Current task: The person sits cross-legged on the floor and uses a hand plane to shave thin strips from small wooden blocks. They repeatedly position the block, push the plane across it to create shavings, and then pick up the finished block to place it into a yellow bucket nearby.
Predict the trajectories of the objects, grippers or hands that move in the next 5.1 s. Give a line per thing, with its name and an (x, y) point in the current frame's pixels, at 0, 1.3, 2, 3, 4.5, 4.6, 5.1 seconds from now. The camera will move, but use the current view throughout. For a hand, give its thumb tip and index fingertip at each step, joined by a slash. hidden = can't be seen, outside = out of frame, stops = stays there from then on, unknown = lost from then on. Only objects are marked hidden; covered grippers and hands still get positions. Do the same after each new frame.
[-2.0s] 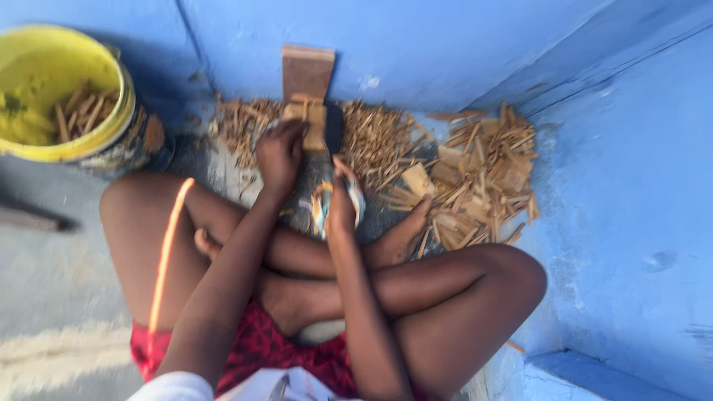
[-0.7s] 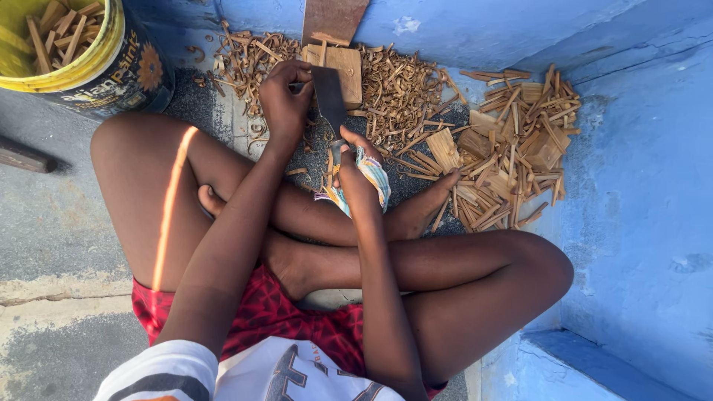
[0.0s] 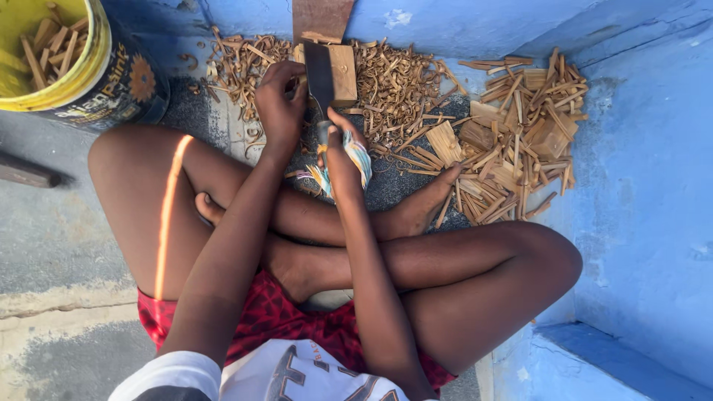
wide chisel with cloth-wrapped handle: (324, 111) (326, 131) (312, 112) (363, 114) (257, 150) (242, 147) (435, 155)
thin wooden stick: hidden (310, 51) (310, 41) (284, 43) (192, 31) (168, 33) (115, 135)
left hand: (304, 85)/(301, 71) (298, 82)/(296, 72) (296, 81)/(294, 74) (263, 53)/(271, 41) (205, 79)/(214, 87) (203, 106)/(213, 112) (101, 186)/(146, 178)
right hand: (332, 126)/(329, 108) (337, 145)/(331, 130) (318, 128)/(314, 112) (373, 130)/(370, 113) (294, 178)/(269, 137) (299, 167)/(269, 149) (444, 210)/(441, 160)

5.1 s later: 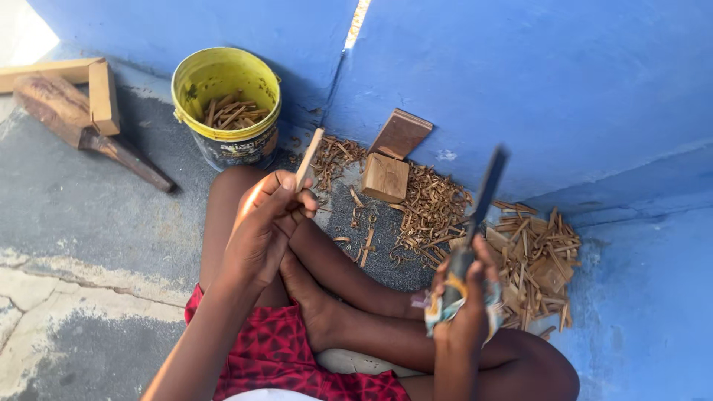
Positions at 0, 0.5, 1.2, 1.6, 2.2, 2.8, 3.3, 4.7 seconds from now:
wide chisel with cloth-wrapped handle: (474, 229) (395, 264) (390, 222) (381, 208) (368, 203) (364, 198) (360, 200) (358, 199)
left hand: (288, 181)/(307, 186) (217, 126)/(215, 125) (379, 222)/(387, 213) (431, 226)/(437, 227) (482, 258)/(488, 246) (492, 295)/(497, 287) (505, 256)/(505, 254) (497, 218)/(502, 211)
right hand: (477, 266)/(475, 237) (392, 292)/(402, 272) (377, 238)/(392, 221) (357, 246)/(367, 232) (344, 252)/(356, 237) (344, 256)/(356, 240) (348, 263)/(360, 247) (356, 244)/(371, 230)

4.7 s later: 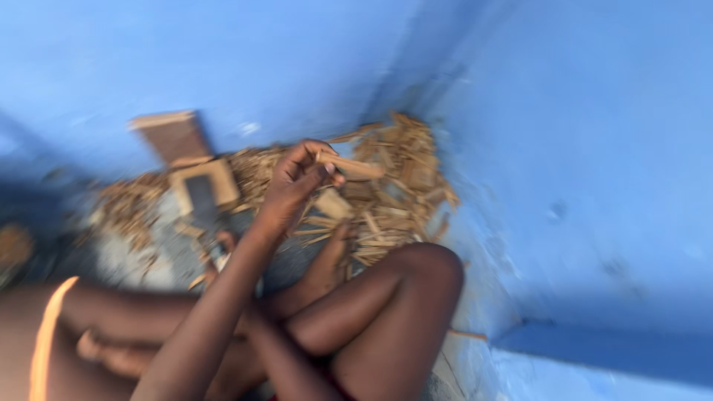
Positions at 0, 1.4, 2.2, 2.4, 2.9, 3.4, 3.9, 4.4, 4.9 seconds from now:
wide chisel with cloth-wrapped handle: (208, 228) (276, 215) (284, 212) (263, 226) (253, 229) (245, 227) (244, 204) (258, 198) (268, 195)
thin wooden stick: (350, 166) (235, 168) (238, 169) (238, 169) (238, 169) (238, 169) (238, 169) hidden hidden
left hand: (327, 170)/(329, 160) (230, 195)/(221, 184) (226, 198)/(198, 174) (228, 200)/(195, 175) (248, 241)/(237, 202) (241, 238)/(234, 194) (236, 205)/(236, 170) (242, 200)/(242, 159) (205, 196)/(196, 179)
right hand: (239, 272)/(245, 248) (272, 235)/(279, 217) (285, 235)/(288, 209) (268, 246)/(266, 219) (260, 248)/(260, 229) (244, 245)/(242, 227) (238, 225)/(241, 205) (254, 212)/(257, 193) (276, 210)/(280, 195)

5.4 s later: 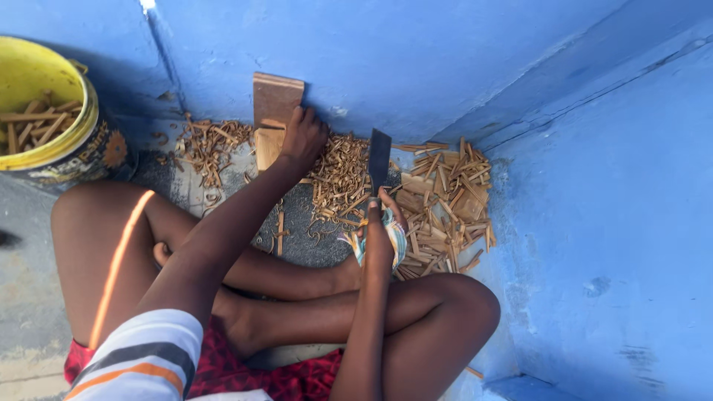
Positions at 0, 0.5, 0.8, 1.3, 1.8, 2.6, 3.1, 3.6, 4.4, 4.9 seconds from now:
wide chisel with cloth-wrapped handle: (375, 187) (378, 180) (357, 182) (320, 190) (305, 195) (286, 176) (314, 181) (308, 197) (287, 212) (286, 195)
thin wooden stick: hidden (330, 183) (278, 149) (268, 142) stops
left hand: (316, 141)/(316, 126) (312, 210)/(331, 199) (270, 182)/(281, 164) (270, 170)/(272, 156) (272, 171)/(248, 133) (270, 168)/(247, 137) (274, 173)/(247, 136) (254, 169)/(237, 139) (287, 223)/(282, 180) (292, 206)/(282, 161)
right hand: (375, 199)/(381, 186) (376, 194)/(382, 182) (358, 194)/(363, 180) (325, 200)/(327, 186) (312, 207)/(309, 192) (289, 190)/(290, 179) (322, 192)/(319, 181) (319, 205)/(313, 194) (297, 224)/(292, 212) (295, 208)/(293, 199)

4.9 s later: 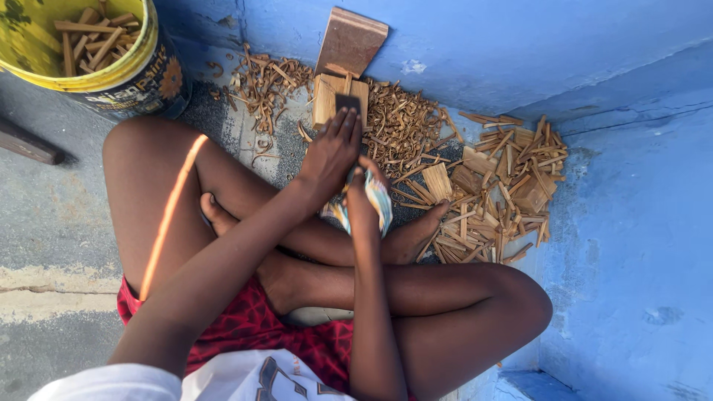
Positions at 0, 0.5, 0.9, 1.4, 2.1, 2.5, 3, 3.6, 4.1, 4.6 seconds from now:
wide chisel with cloth-wrapped handle: (351, 153) (357, 131) (390, 156) (367, 159) (365, 162) (353, 170) (347, 164) (348, 139) (358, 138) (399, 156)
left hand: (354, 166)/(355, 114) (352, 135)/(357, 90) (347, 124)/(347, 102) (341, 121)/(338, 105) (336, 117)/(335, 102) (331, 156)/(340, 114) (342, 185)/(355, 124) (342, 146)/(357, 99) (336, 150)/(342, 96) (337, 119)/(337, 102)
right hand: (358, 169)/(357, 158) (369, 141)/(368, 132) (395, 168)/(394, 153) (373, 171)/(370, 156) (375, 176)/(370, 161) (359, 187)/(356, 171) (347, 190)/(348, 177) (348, 160)/(351, 151) (365, 154)/(367, 140) (405, 169)/(404, 155)

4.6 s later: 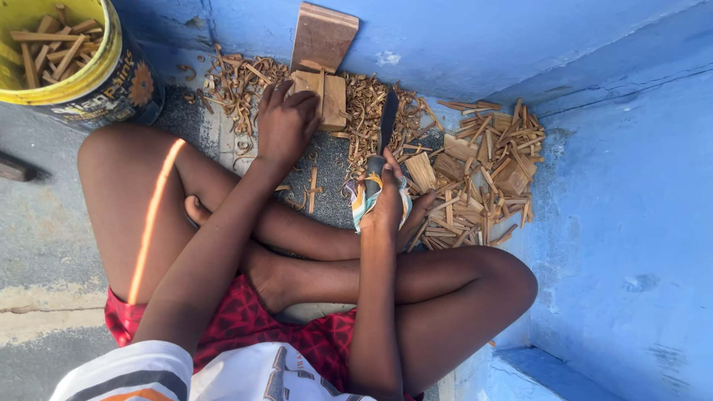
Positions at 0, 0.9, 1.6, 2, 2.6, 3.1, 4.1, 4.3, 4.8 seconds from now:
wide chisel with cloth-wrapped handle: (381, 150) (344, 163) (337, 168) (330, 161) (329, 130) (332, 160) (333, 137) stops
left hand: (317, 118)/(316, 101) (314, 122)/(312, 100) (309, 124)/(293, 82) (330, 177)/(337, 125) (322, 141)/(337, 90) (332, 167)/(329, 119) (325, 146)/(334, 89) (327, 141)/(336, 88) (331, 142)/(334, 95)
right hand: (388, 163)/(386, 149) (353, 184)/(351, 163) (346, 186)/(341, 167) (332, 180)/(332, 167) (325, 146)/(329, 134) (340, 184)/(338, 165) (333, 154)/(333, 142) (338, 152)/(338, 135) (340, 152)/(338, 135)

